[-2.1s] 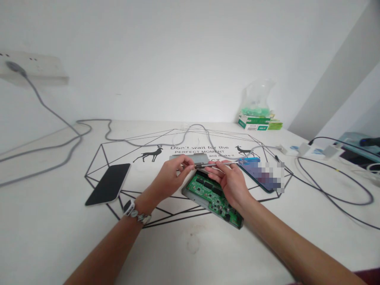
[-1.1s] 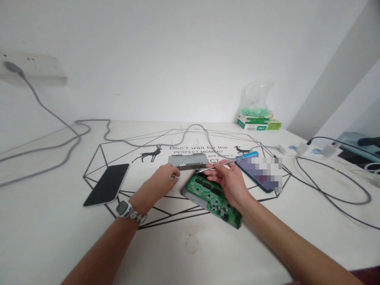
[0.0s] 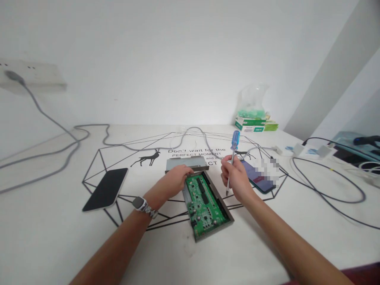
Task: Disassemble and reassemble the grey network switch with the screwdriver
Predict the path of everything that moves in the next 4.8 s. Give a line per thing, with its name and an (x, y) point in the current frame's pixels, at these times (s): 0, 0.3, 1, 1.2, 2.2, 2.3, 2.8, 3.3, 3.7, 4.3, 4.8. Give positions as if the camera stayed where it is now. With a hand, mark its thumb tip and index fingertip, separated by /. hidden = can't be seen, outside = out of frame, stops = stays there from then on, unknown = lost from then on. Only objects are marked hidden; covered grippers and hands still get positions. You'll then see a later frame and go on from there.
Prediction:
blue-handled screwdriver: (233, 157) (218, 179) (213, 178) (207, 162) stops
green circuit board: (204, 202) (202, 200) (202, 201) (201, 202) (194, 181) (193, 176) (194, 171) (192, 179) (199, 183) (203, 176) (194, 171)
left hand: (187, 176)/(195, 177) (187, 174)/(193, 174) (187, 173)/(188, 176) (187, 173)/(188, 176) (188, 162)/(185, 154) (192, 166)/(195, 159) (205, 193)/(206, 172) (205, 193)/(198, 154) (197, 189)/(198, 154) (193, 177)/(196, 150) (184, 172)/(176, 142)
right hand: (221, 162)/(225, 163) (220, 187)/(218, 184) (217, 187)/(218, 185) (206, 192)/(212, 194) (196, 177)/(201, 183) (197, 174)/(201, 178) (201, 179)/(197, 178) (202, 179)/(197, 174) (212, 174)/(205, 179) (204, 175)/(212, 180) (206, 173)/(214, 183)

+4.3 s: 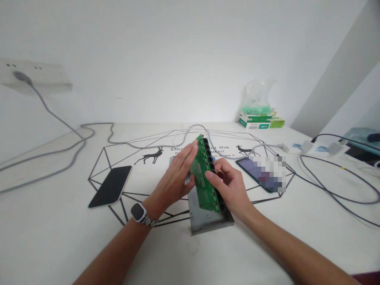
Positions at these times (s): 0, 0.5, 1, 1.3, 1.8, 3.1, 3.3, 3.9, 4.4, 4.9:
green circuit board: (205, 174) (197, 169) (196, 166) (195, 163) (197, 178) (212, 188) (212, 189) (208, 177) (194, 180) (194, 182)
left hand: (195, 175)/(199, 147) (186, 170)/(177, 139) (182, 172)/(175, 138) (170, 161)/(178, 142) (170, 160)/(180, 143) (179, 168)/(196, 152) (180, 165)/(196, 155) (190, 158)/(200, 165) (182, 153)/(208, 164) (178, 154)/(205, 159)
right hand: (207, 173)/(215, 178) (209, 170)/(217, 181) (209, 167)/(210, 176) (209, 168)/(209, 173) (210, 174)/(213, 166) (202, 184)/(203, 176) (203, 184)/(206, 175) (214, 170)/(225, 165) (204, 186)/(211, 175) (201, 184)/(204, 174)

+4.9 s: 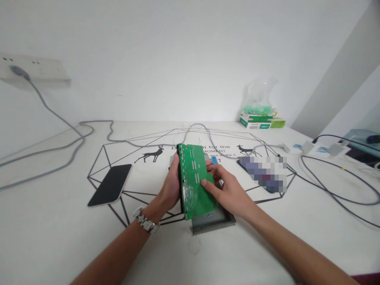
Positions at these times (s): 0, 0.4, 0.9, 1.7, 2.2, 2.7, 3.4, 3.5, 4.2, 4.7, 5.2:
green circuit board: (196, 181) (207, 175) (196, 179) (208, 173) (205, 191) (206, 186) (201, 170) (202, 169) (199, 162) (198, 183) (213, 190)
left hand: (180, 152)/(207, 158) (190, 155)/(206, 158) (187, 155)/(208, 166) (217, 198)/(207, 154) (208, 186)/(198, 150) unknown
right hand: (203, 183)/(206, 173) (210, 176)/(217, 178) (209, 178)/(203, 179) (210, 174)/(208, 169) (210, 186)/(200, 176) (216, 178)/(208, 165) (215, 167)/(218, 177) (215, 166)/(218, 176) (213, 169)/(211, 168) (208, 177)/(214, 172) (205, 191)/(206, 175)

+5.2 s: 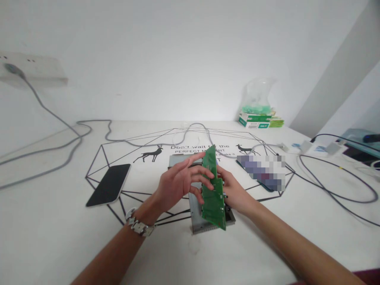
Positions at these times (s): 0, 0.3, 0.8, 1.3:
green circuit board: (213, 189) (214, 187) (214, 177) (192, 182)
left hand: (191, 159)/(209, 155) (187, 155)/(206, 155) (193, 157)/(201, 163) (187, 153)/(206, 169)
right hand: (205, 191)/(206, 175) (208, 181)/(213, 174) (215, 170)/(228, 166) (210, 182)/(216, 176)

